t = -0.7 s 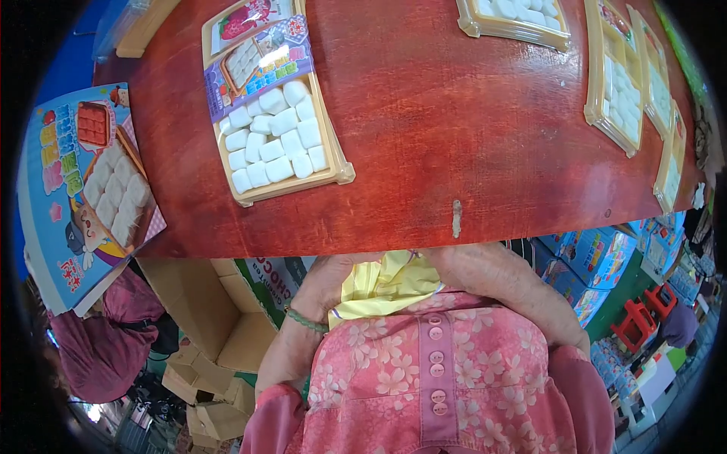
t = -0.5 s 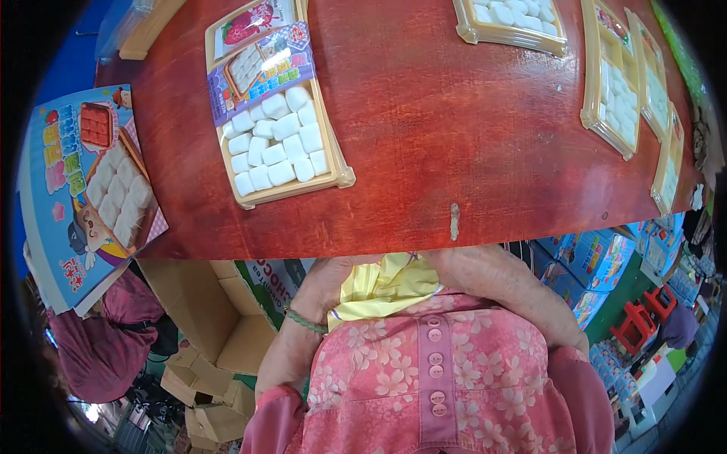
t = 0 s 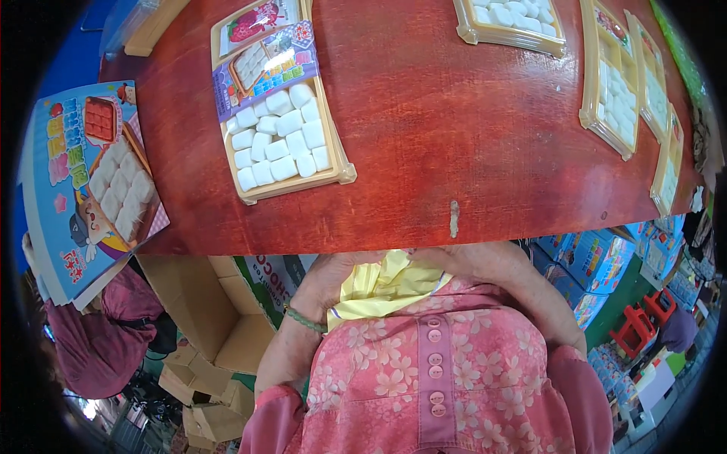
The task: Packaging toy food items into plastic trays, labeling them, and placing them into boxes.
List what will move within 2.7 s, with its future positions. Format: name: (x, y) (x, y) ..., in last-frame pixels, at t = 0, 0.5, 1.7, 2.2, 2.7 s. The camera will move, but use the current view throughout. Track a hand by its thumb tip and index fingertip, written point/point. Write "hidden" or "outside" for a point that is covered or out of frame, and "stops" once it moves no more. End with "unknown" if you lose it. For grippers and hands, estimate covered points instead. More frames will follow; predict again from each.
yellow sticker backing sheet: (384, 284) (385, 288) (371, 264) (414, 372) (414, 372)
pink label sticker: hidden hidden (583, 289) (361, 372) (265, 364)
left hand: (385, 250)/(381, 225) (393, 254)/(383, 224) (344, 247)/(328, 216) (328, 439)/(351, 376) (259, 406)/(268, 365)
right hand: (424, 247)/(412, 217) (424, 249)/(410, 220) (608, 300)/(605, 299) (411, 432)/(417, 438) (401, 366)/(402, 347)

